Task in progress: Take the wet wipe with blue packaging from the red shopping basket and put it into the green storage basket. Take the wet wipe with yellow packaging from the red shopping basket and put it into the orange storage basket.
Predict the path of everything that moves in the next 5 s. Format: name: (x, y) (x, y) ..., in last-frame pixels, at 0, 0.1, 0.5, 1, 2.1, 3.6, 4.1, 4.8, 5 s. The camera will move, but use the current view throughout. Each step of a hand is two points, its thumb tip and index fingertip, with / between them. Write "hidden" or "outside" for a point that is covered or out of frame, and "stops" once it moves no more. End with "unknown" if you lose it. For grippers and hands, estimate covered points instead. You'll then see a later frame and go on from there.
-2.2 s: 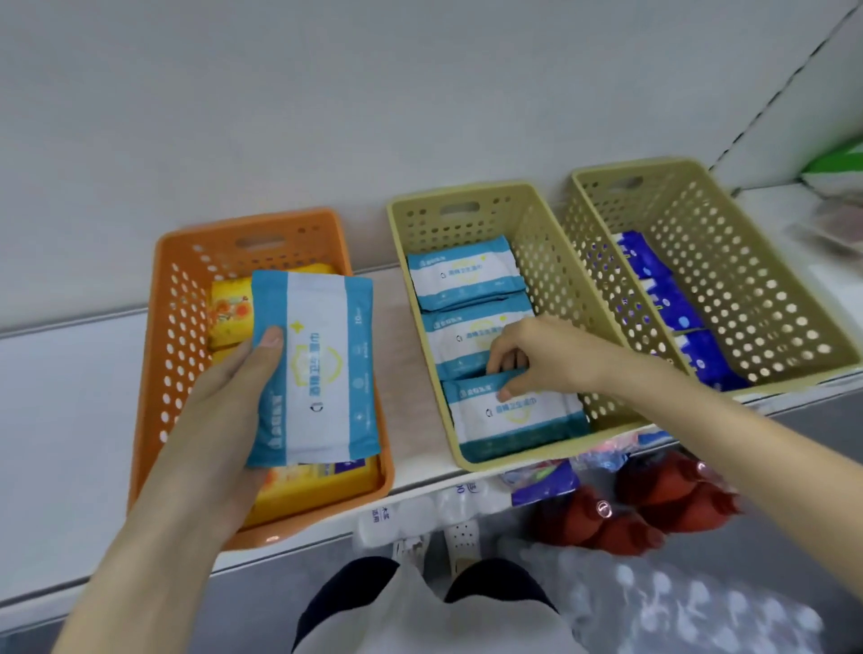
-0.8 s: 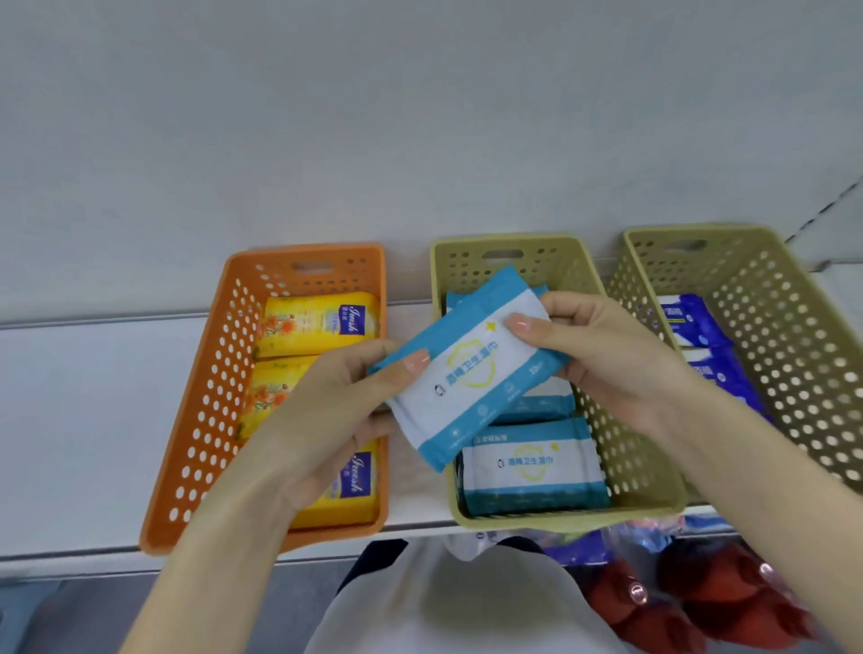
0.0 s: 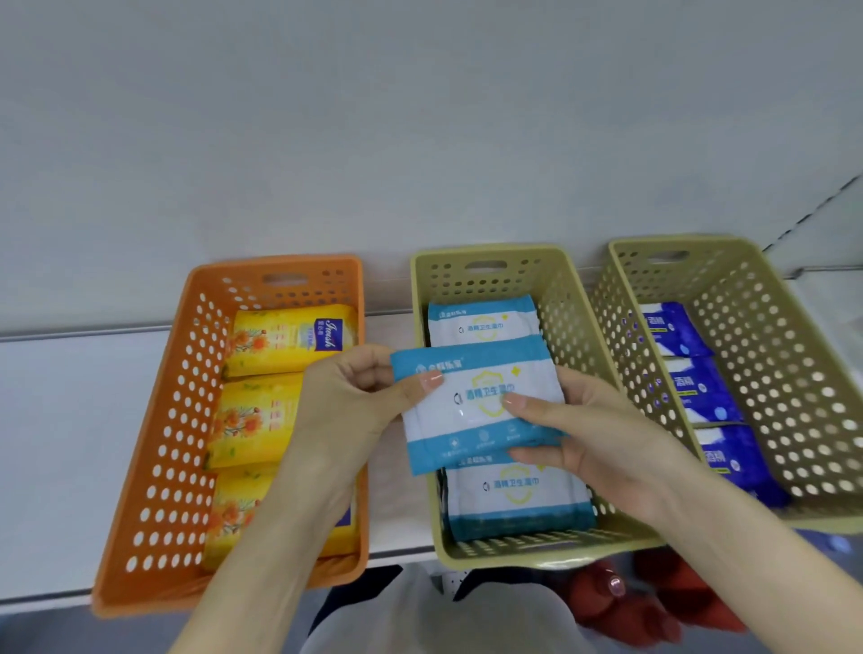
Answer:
teal and white wet wipe pack: (480, 402) (486, 378) (490, 323) (481, 324) (488, 330) stops
left hand: (442, 373)/(429, 362) (419, 357)/(412, 342) (438, 389)/(382, 307) (439, 390)/(388, 309) (288, 524)/(292, 461) outside outside outside outside
right hand: (508, 402)/(490, 376) (505, 379)/(497, 357) (503, 316)/(523, 302) (496, 319)/(540, 276) (341, 461)/(322, 384) outside outside outside outside

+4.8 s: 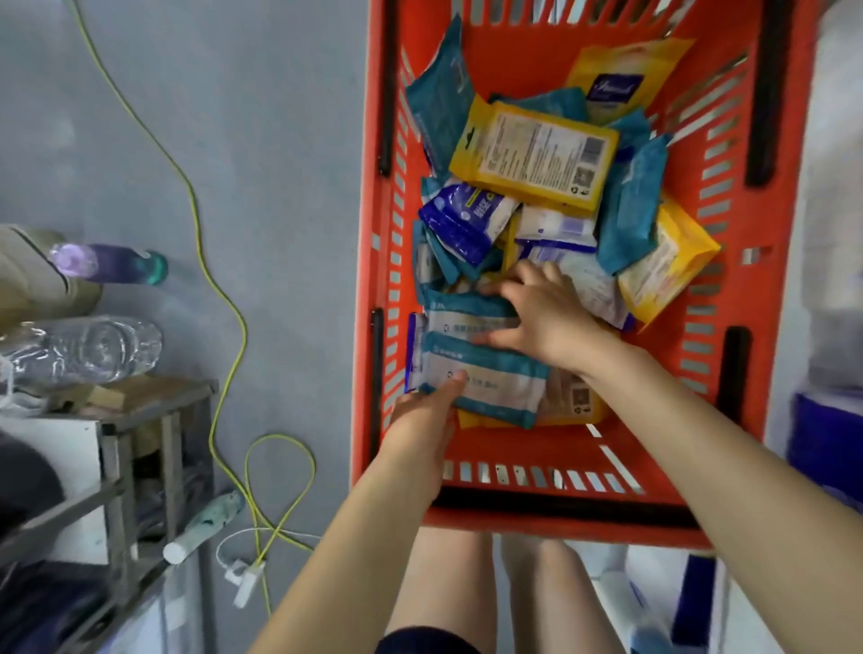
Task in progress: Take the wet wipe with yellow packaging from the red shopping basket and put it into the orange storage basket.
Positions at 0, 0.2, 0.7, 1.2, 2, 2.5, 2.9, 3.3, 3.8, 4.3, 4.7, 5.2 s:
teal and white wet wipe pack: (483, 380) (487, 366) (491, 366) (670, 350) hidden hidden hidden hidden hidden hidden hidden hidden
teal and white wet wipe pack: (472, 318) (472, 315) (479, 317) (839, 289) hidden hidden hidden hidden hidden hidden hidden hidden
left hand: (466, 372)/(457, 380) (472, 363)/(455, 379) (477, 360)/(452, 366) (661, 340)/(637, 288) unknown
right hand: (465, 332)/(482, 283) (469, 315)/(483, 295) (468, 338)/(490, 313) outside/(769, 244) unknown

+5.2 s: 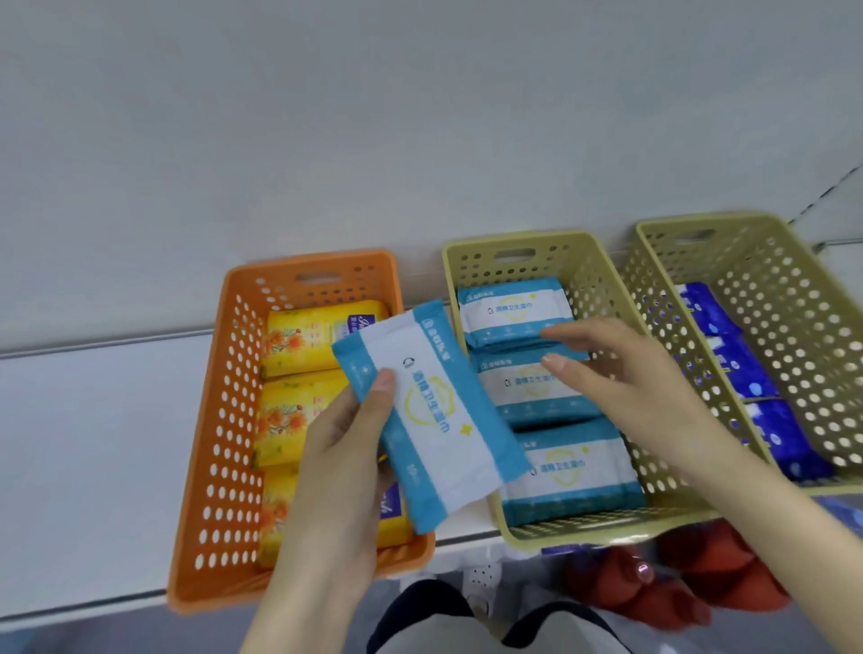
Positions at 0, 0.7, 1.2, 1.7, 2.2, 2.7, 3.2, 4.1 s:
teal and white wet wipe pack: (431, 411) (537, 421) (570, 463) (557, 469) (575, 499) hidden hidden hidden
left hand: (395, 376)/(418, 363) (484, 384)/(489, 397) (515, 433)/(481, 360) (507, 432)/(476, 361) (470, 509)/(434, 412) outside outside outside
right hand: (541, 362)/(532, 334) (561, 419)/(537, 403) (559, 446)/(562, 443) (558, 470)/(528, 414) (537, 437)/(524, 413) outside outside outside

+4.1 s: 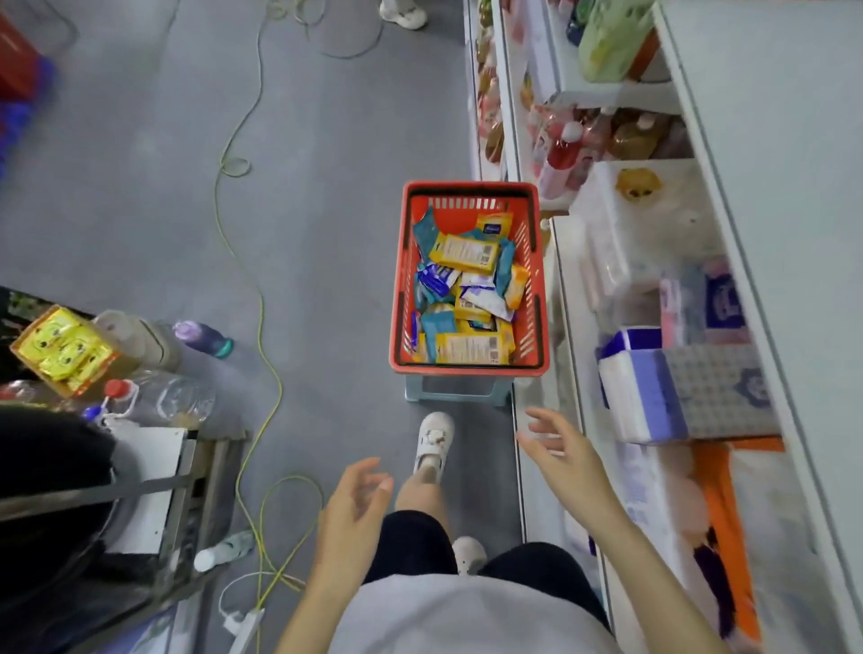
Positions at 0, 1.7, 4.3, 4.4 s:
yellow wet wipe pack: (469, 348) (429, 282) hidden hidden
left hand: (387, 484)/(387, 466) (426, 275)/(441, 284) unknown
right hand: (516, 432)/(522, 409) (487, 277)/(483, 280) unknown

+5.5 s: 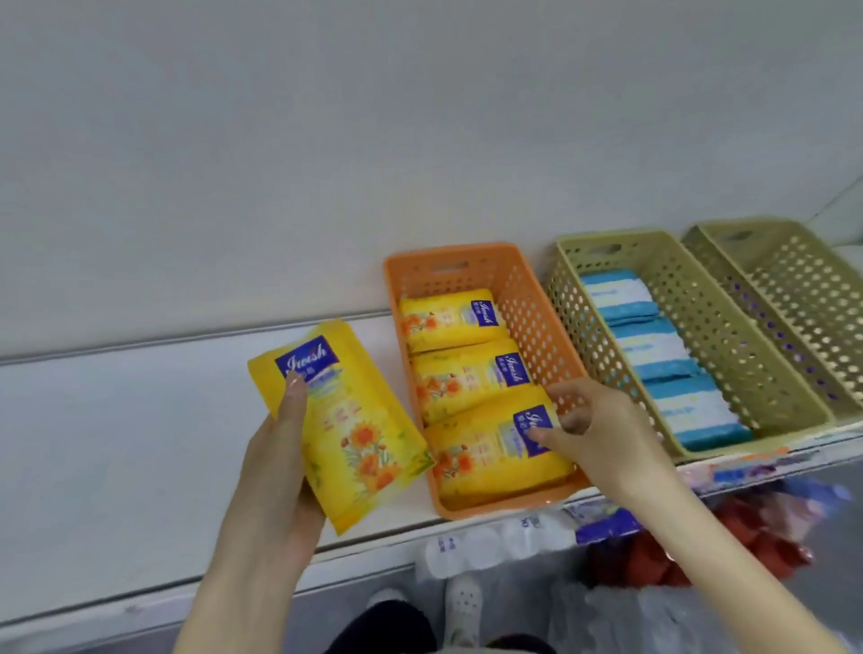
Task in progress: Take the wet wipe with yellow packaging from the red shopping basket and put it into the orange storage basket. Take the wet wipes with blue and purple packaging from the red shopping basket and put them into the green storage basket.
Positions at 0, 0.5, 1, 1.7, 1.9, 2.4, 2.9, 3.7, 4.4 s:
yellow wet wipe pack: (340, 421) (338, 416) (365, 411) (431, 433) (501, 316) (454, 304) (447, 307) (458, 304) (458, 304)
left hand: (298, 383)/(342, 373) (293, 380)/(337, 366) (316, 362)/(373, 359) (460, 402)/(453, 379) (371, 301)/(361, 291) (432, 344)/(420, 322) (430, 345)/(423, 321) (157, 510)/(143, 482) outside
right hand: (524, 430)/(539, 393) (508, 457)/(547, 435) (520, 426)/(556, 440) (479, 402)/(468, 388) (549, 301)/(548, 306) (496, 292)/(514, 288) (450, 317)/(474, 293) (230, 405)/(239, 351) outside

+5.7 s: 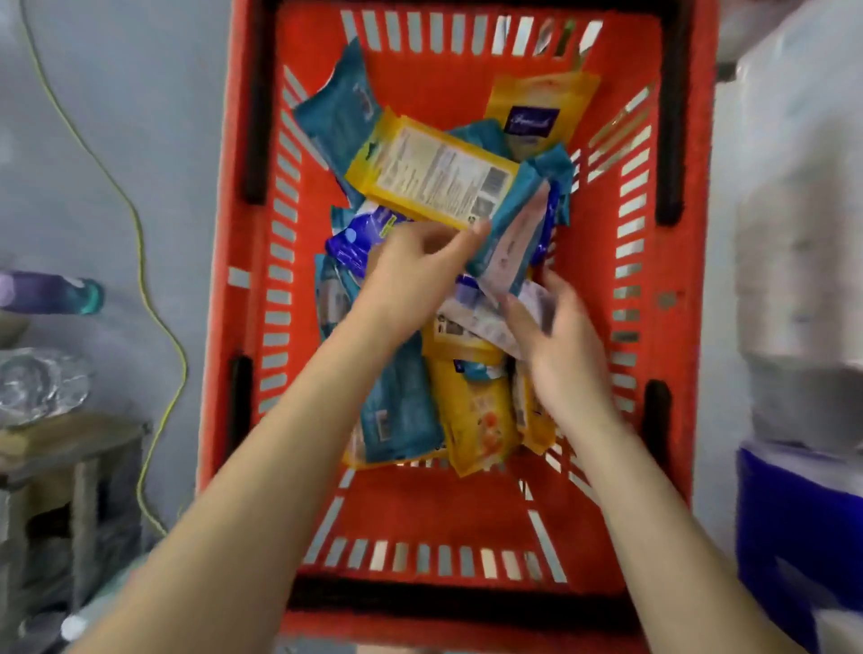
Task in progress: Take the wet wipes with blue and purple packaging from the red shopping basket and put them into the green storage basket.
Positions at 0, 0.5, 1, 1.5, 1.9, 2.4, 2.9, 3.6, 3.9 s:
teal and white wet wipe pack: (512, 232) (387, 213) (315, 225) hidden hidden hidden hidden hidden hidden
purple-blue and white alcohol wipe pack: (492, 314) (484, 291) (526, 414) hidden hidden hidden hidden hidden hidden
left hand: (486, 214)/(478, 258) (369, 225)/(346, 232) (307, 270)/(349, 222) unknown
right hand: (505, 287)/(542, 258) (481, 299)/(524, 256) (519, 373)/(544, 361) unknown

